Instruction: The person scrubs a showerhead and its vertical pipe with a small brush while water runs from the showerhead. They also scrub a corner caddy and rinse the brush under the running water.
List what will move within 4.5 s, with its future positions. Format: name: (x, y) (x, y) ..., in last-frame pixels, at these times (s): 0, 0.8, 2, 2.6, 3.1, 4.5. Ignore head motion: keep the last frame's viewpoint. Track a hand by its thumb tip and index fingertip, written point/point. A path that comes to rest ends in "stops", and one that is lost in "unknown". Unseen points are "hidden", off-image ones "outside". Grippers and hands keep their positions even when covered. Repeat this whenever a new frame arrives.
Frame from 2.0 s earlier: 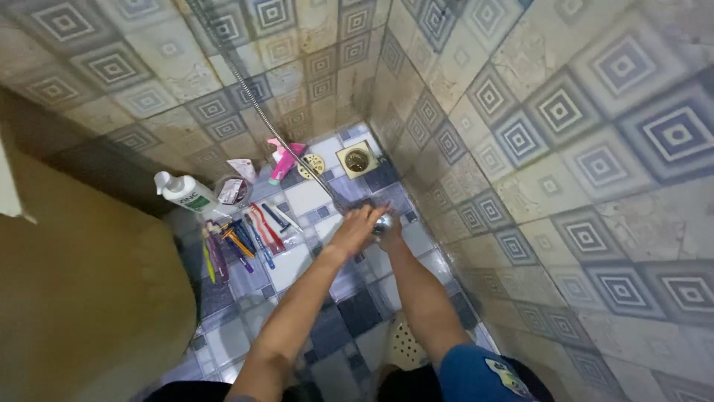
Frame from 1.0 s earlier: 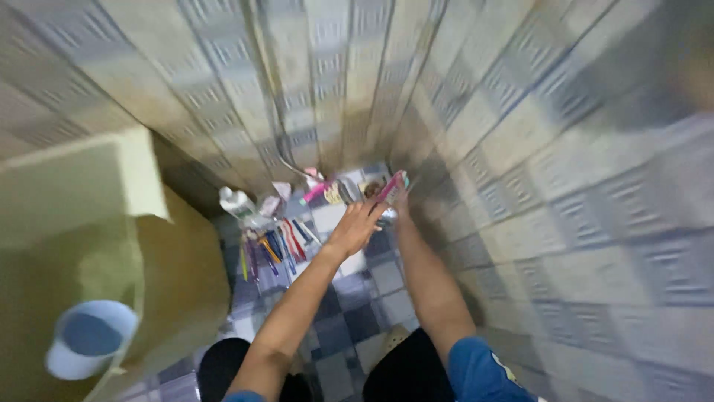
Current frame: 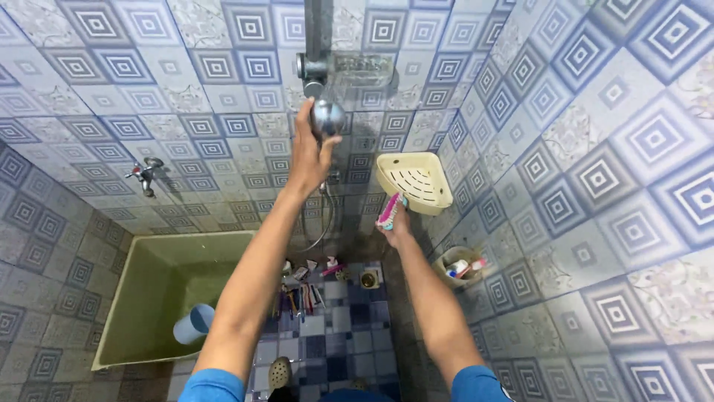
chrome handheld showerhead: (327, 117) (268, 79) (308, 83) (311, 76) stops
turquoise scrub brush with pink and white bristles: (390, 211) (390, 134) (349, 51) (356, 58) (352, 57) (345, 51)
left hand: (339, 134)/(308, 97) (283, 96)/(254, 59) (321, 96)/(293, 66) (331, 98)/(303, 56) (330, 92)/(300, 52) (337, 95)/(304, 55)
right hand: (399, 201)/(393, 207) (384, 131)/(404, 129) (352, 67)/(349, 55) (361, 74)/(358, 63) (359, 74)/(355, 62) (348, 67)/(345, 57)

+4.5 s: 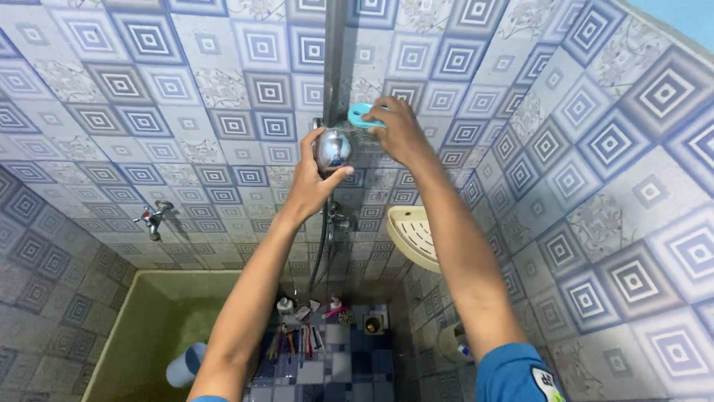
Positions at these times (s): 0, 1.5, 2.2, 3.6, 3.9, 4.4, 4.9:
chrome handheld showerhead: (332, 148) (342, 154) (337, 139) (332, 141) (339, 146) (348, 145) (324, 136)
turquoise scrub brush with pink and white bristles: (367, 115) (375, 126) (408, 121) (409, 115) (370, 117) (371, 123) (375, 124)
left hand: (357, 169)/(326, 127) (362, 171)/(335, 131) (358, 160)/(328, 115) (351, 157)/(320, 117) (361, 164)/(331, 127) (372, 163)/(339, 121) (350, 150)/(313, 112)
right hand: (369, 131)/(366, 121) (379, 142)/(378, 135) (411, 135)/(408, 128) (414, 132)/(412, 126) (375, 130)/(372, 125) (376, 135)/(373, 129) (381, 139)/(378, 133)

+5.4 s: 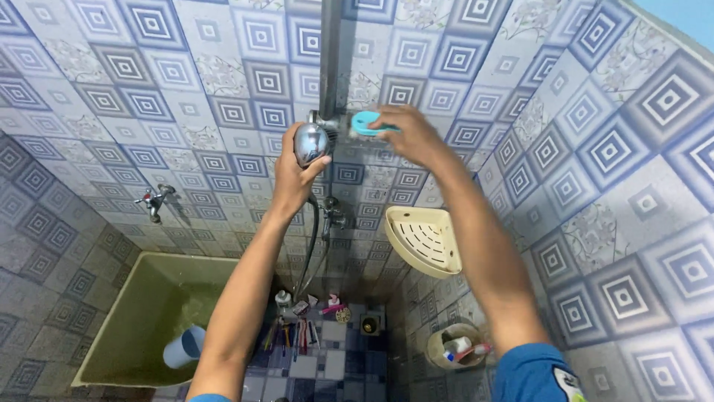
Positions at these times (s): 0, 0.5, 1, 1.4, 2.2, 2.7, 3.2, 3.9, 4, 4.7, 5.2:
chrome handheld showerhead: (311, 143) (322, 148) (318, 150) (311, 145) (309, 140) (309, 141) (335, 130) (333, 133) (333, 134) (317, 129) (314, 137)
turquoise scrub brush with pink and white bristles: (371, 124) (395, 123) (392, 122) (396, 116) (363, 113) (364, 121) (394, 127) (395, 118) (380, 118) (372, 122) (368, 122)
left hand: (336, 154)/(304, 119) (346, 161)/(313, 124) (343, 162)/(308, 127) (338, 155)/(302, 123) (333, 157)/(300, 116) (314, 167)/(302, 119) (354, 154)/(334, 107) (350, 160)/(332, 113) (352, 160)/(333, 113) (340, 154)/(315, 106) (338, 160)/(311, 111)
right hand: (372, 136)/(371, 129) (401, 135)/(396, 133) (396, 130)/(392, 127) (402, 133)/(394, 119) (371, 130)/(366, 105) (369, 135)/(359, 115) (400, 139)/(386, 126) (404, 127)/(389, 123) (387, 130)/(373, 120) (377, 134)/(369, 125) (372, 137)/(365, 125)

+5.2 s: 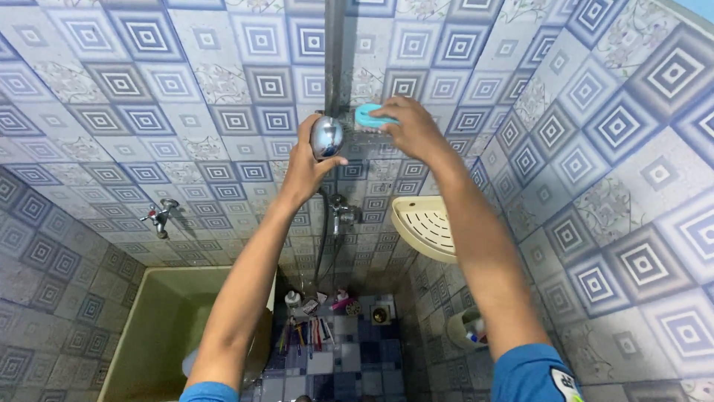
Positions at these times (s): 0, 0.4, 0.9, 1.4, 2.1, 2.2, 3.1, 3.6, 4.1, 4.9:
chrome handheld showerhead: (326, 136) (324, 155) (322, 155) (314, 157) (339, 147) (332, 144) (340, 113) (308, 123) (319, 135) (338, 117)
turquoise scrub brush with pink and white bristles: (376, 116) (375, 120) (406, 142) (413, 137) (391, 139) (425, 130) (398, 110) (391, 112) (391, 109) (405, 108)
left hand: (352, 157)/(321, 111) (344, 169)/(317, 132) (342, 168)/(314, 128) (337, 176)/(310, 133) (364, 165)/(332, 122) (359, 165)/(326, 122) (356, 132)/(331, 86) (331, 139)/(295, 99) (341, 154)/(307, 116) (354, 138)/(324, 95)
right hand: (381, 130)/(373, 119) (379, 133)/(371, 112) (393, 145)/(421, 124) (399, 145)/(431, 128) (389, 153)/(387, 134) (421, 149)/(427, 122) (400, 126)/(388, 113) (393, 124)/(381, 114) (393, 124)/(381, 110) (411, 122)/(400, 112)

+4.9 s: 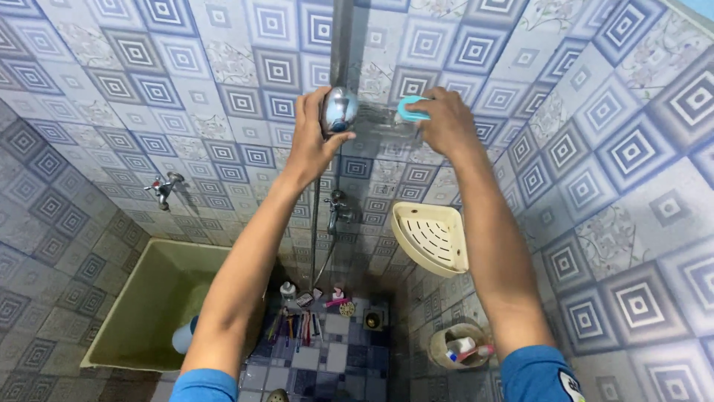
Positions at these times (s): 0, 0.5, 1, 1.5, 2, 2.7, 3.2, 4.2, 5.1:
chrome handheld showerhead: (340, 108) (343, 99) (364, 105) (413, 133) (328, 121) (322, 146) (315, 147) (310, 140) (327, 130)
turquoise scrub brush with pink and white bristles: (415, 109) (402, 107) (442, 123) (443, 177) (437, 148) (376, 136) (384, 150) (394, 145) (390, 109)
left hand: (355, 132)/(328, 85) (353, 124)/(341, 70) (369, 127)/(361, 77) (411, 155)/(414, 107) (343, 145)/(319, 97) (344, 161)/(316, 124) (338, 169)/(315, 127) (325, 157)/(307, 124) (343, 148)/(321, 112)
right hand: (419, 125)/(409, 113) (406, 123)/(404, 98) (447, 112)/(456, 104) (456, 166)/(459, 179) (439, 139)/(450, 132) (372, 150)/(391, 124) (372, 152)/(398, 135) (384, 153)/(411, 132) (395, 121)/(383, 105)

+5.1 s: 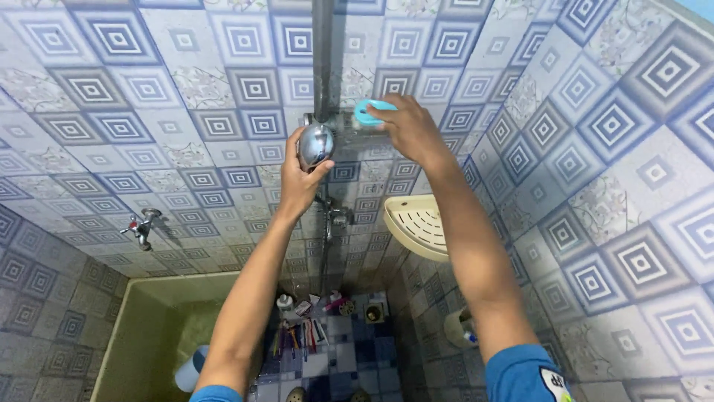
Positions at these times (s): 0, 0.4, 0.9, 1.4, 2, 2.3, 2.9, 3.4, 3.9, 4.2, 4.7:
chrome handheld showerhead: (316, 144) (314, 115) (320, 115) (318, 116) (309, 138) (319, 141) (317, 144) (320, 144) (328, 148) (347, 153) (355, 130)
turquoise scrub brush with pink and white bristles: (375, 113) (363, 111) (383, 109) (388, 109) (406, 149) (382, 146) (366, 149) (359, 158) (367, 155) (372, 160) (362, 168)
left hand: (336, 160)/(306, 126) (333, 131)/(304, 91) (343, 135)/(314, 87) (341, 137)/(312, 91) (331, 153)/(301, 113) (333, 163)/(313, 120) (330, 165)/(307, 125) (332, 164)/(309, 124) (339, 168)/(317, 128) (363, 174)/(337, 131) (368, 154)/(342, 107)
right hand: (381, 124)/(367, 110) (365, 126)/(356, 110) (387, 123)/(374, 107) (391, 121)/(381, 107) (405, 150)/(414, 151) (381, 149)/(389, 139) (363, 156)/(362, 149) (371, 153)/(367, 149) (378, 149)/(374, 149) (381, 143)/(375, 141) (373, 148)/(370, 143)

